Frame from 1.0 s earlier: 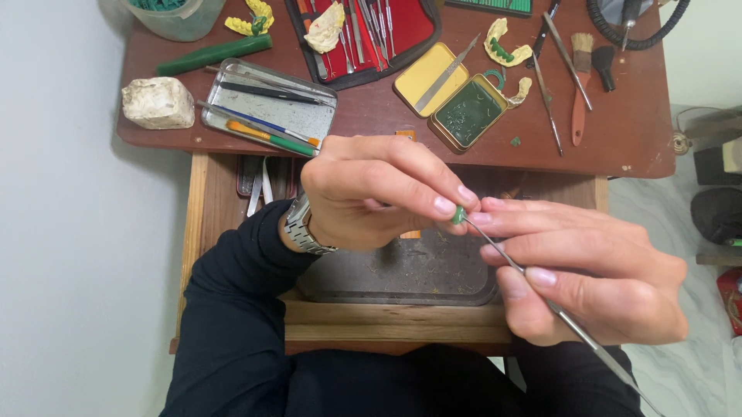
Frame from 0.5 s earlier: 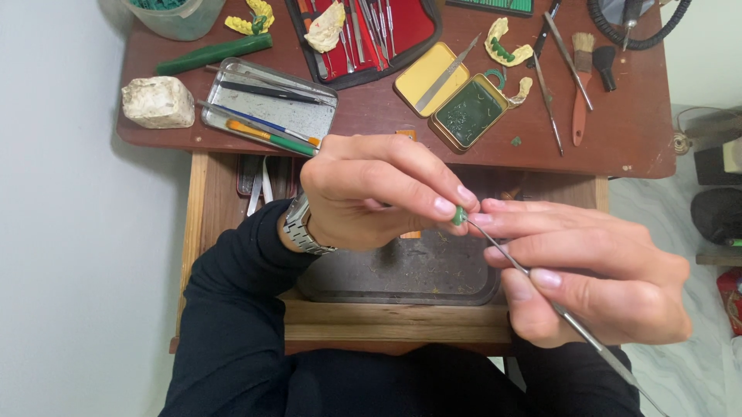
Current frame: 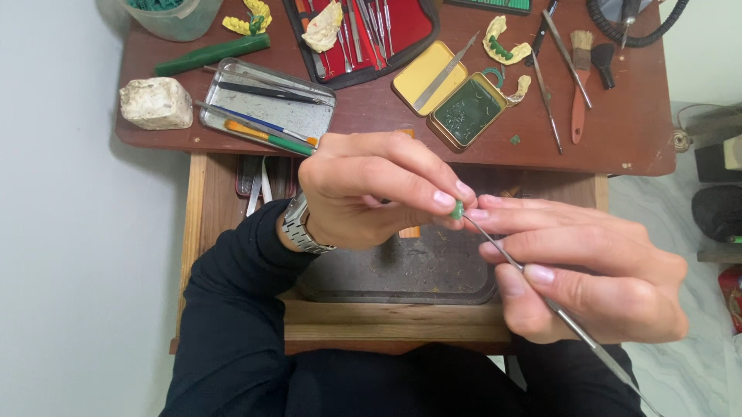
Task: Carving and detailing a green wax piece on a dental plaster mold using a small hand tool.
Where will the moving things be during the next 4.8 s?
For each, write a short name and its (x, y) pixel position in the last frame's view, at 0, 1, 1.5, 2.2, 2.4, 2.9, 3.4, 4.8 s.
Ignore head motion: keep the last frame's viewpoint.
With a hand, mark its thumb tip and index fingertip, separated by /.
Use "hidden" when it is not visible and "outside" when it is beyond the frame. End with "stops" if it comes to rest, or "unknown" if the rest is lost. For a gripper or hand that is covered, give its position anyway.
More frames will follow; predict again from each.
small green wax piece: (457, 210) (456, 208) hidden hidden hidden hidden (453, 191) (455, 174)
double-ended metal carving tool: (561, 313) (558, 308) (671, 267) (645, 191) (702, 99) (631, 52) (656, 69) (574, 246)
short black dusting brush: (604, 64) (604, 64) (604, 64) (604, 64) (604, 64) (604, 64) (604, 64) (477, 212)
left hand: (455, 224)/(444, 209) (454, 222)/(441, 206) (421, 215)/(426, 214) (405, 221)/(406, 217) (421, 228)/(412, 225) (417, 224)/(427, 210) (447, 202)/(475, 166) (450, 189)/(465, 146)
right hand: (496, 265)/(548, 275) (495, 250)/(551, 269) (613, 221)/(658, 227) (562, 150)/(575, 118) (647, 46)/(609, 54) (581, 41)/(617, 55) (607, 79)/(648, 74) (491, 223)/(549, 243)

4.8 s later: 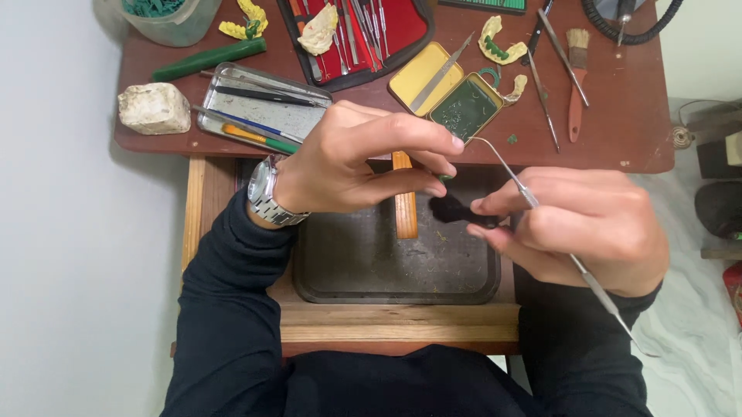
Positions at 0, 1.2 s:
small green wax piece: (444, 177) (441, 194)
double-ended metal carving tool: (562, 246) (683, 235)
short black dusting brush: (464, 213) (516, 217)
left hand: (440, 192)/(451, 149) (435, 204)/(445, 163)
right hand: (481, 225)/(537, 243) (533, 251)/(631, 255)

